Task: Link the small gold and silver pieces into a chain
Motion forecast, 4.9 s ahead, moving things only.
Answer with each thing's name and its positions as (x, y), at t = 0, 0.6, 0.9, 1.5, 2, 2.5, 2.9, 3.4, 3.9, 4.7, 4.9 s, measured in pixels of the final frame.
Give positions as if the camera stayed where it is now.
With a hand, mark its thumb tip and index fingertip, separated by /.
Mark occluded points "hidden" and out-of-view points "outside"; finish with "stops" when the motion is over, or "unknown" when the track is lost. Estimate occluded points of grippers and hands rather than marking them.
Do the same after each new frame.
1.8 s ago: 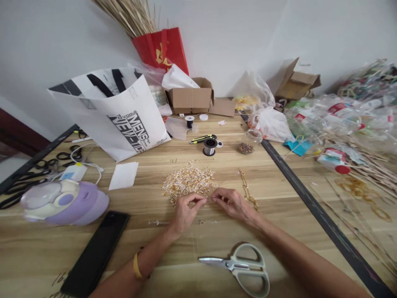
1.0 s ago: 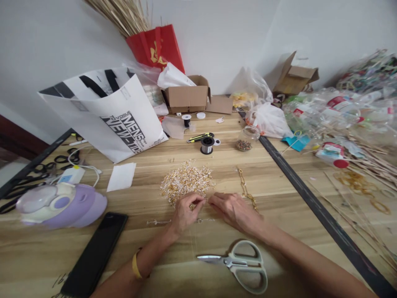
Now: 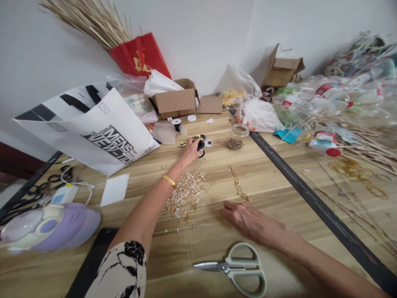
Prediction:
left hand: (201, 152)/(202, 139) (198, 152)/(199, 137) (198, 154)/(198, 138) (181, 168)/(183, 166) (193, 214)/(197, 208) (197, 216)/(198, 220) (198, 218)/(199, 218) (199, 218)/(199, 218) (199, 218)/(199, 222) (197, 215)/(197, 219) (204, 223)/(204, 225)
right hand: (233, 215)/(230, 223) (248, 231)/(247, 242) (248, 237)/(251, 250) (231, 211)/(230, 217) (204, 211)/(203, 216) (201, 217)/(199, 219) (202, 217)/(199, 219) (201, 220)/(200, 219) (201, 220)/(200, 217) (205, 209)/(206, 212) (207, 200)/(209, 204)

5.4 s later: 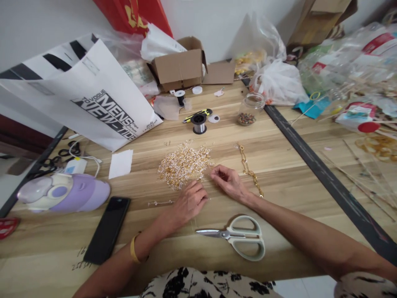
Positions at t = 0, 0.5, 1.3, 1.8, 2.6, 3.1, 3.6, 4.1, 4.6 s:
thin beaded chain: (167, 202) (160, 204) (156, 204) (157, 204) stops
left hand: (208, 198)/(205, 202) (201, 191)/(203, 192) (201, 190)/(203, 189) (200, 191)/(203, 188) (203, 190)/(203, 194) (203, 189)/(202, 192) stops
right hand: (211, 176)/(213, 179) (209, 180)/(209, 182) (206, 190)/(204, 190) (208, 190)/(206, 190) (207, 190)/(206, 191) (207, 187)/(205, 186) (207, 187)/(204, 188) (207, 188)/(207, 190) (207, 190)/(207, 192)

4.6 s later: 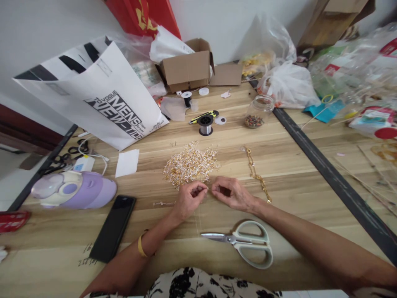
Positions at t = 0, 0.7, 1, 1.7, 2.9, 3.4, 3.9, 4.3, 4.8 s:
thin beaded chain: (165, 204) (165, 204) (165, 204) (165, 203) (165, 203) (165, 204) (164, 204) (162, 205) (188, 210)
left hand: (207, 191)/(208, 192) (206, 191)/(209, 193) (206, 191)/(209, 193) (208, 192)/(209, 193) (210, 191)/(209, 194) (208, 192)/(208, 194) (205, 202)/(205, 204) (201, 207)/(203, 208) (194, 197)/(195, 199)

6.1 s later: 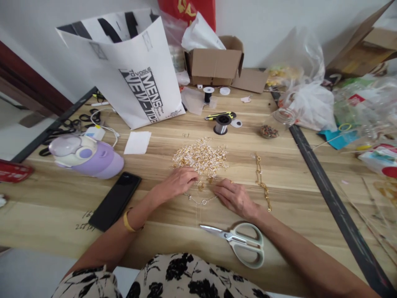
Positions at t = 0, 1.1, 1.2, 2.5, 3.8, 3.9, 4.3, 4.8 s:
thin beaded chain: (190, 198) (168, 189) (205, 201) (190, 197) (202, 202) (203, 201) (201, 202) (192, 198)
left hand: (194, 180)/(196, 183) (213, 190)/(212, 196) (208, 187)/(207, 191) (198, 175)/(198, 177) (203, 206)/(200, 203) (203, 206)/(200, 203) (198, 202)/(197, 203) (186, 193)/(187, 196)
right hand: (217, 193)/(211, 190) (218, 194)/(213, 193) (218, 194)/(214, 193) (218, 192)/(213, 191) (218, 188)/(215, 191) (217, 189)/(215, 191) (216, 191)/(214, 193) (216, 194)/(216, 196)

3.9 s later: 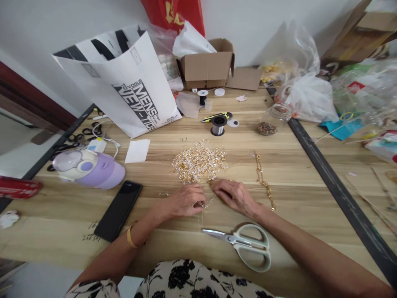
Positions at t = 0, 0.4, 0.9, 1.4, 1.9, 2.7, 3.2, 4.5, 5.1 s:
thin beaded chain: (203, 205) (201, 206) (192, 202) (189, 200) (186, 200) (184, 196) (158, 195) (162, 195) (168, 196)
left hand: (204, 210)/(201, 207) (199, 206)/(197, 207) (186, 198)/(187, 201) (177, 188)/(178, 190) (158, 192)/(160, 193) (154, 190)/(154, 193) (208, 191)/(209, 187) (210, 191)/(212, 195) (214, 193)/(213, 196)

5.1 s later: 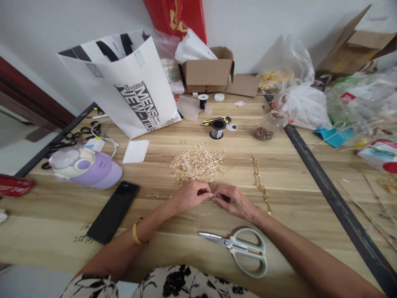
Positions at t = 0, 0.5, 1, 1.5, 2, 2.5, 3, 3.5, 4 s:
thin beaded chain: (165, 197) (165, 197) (166, 197) (167, 197) (169, 197) (170, 197) (169, 196) (169, 196) (182, 198)
left hand: (212, 196)/(210, 198) (214, 198)/(211, 199) (210, 194)/(210, 196) (211, 195)/(211, 196) (214, 194)/(213, 197) (214, 196)/(214, 198) (213, 194)/(210, 197) (212, 193)/(210, 196) (193, 167)/(194, 170)
right hand: (212, 199)/(213, 200) (212, 199)/(215, 202) (217, 190)/(217, 195) (214, 197)/(214, 191) (214, 196)/(215, 196) (213, 197)/(214, 194) (214, 195)/(214, 197) stops

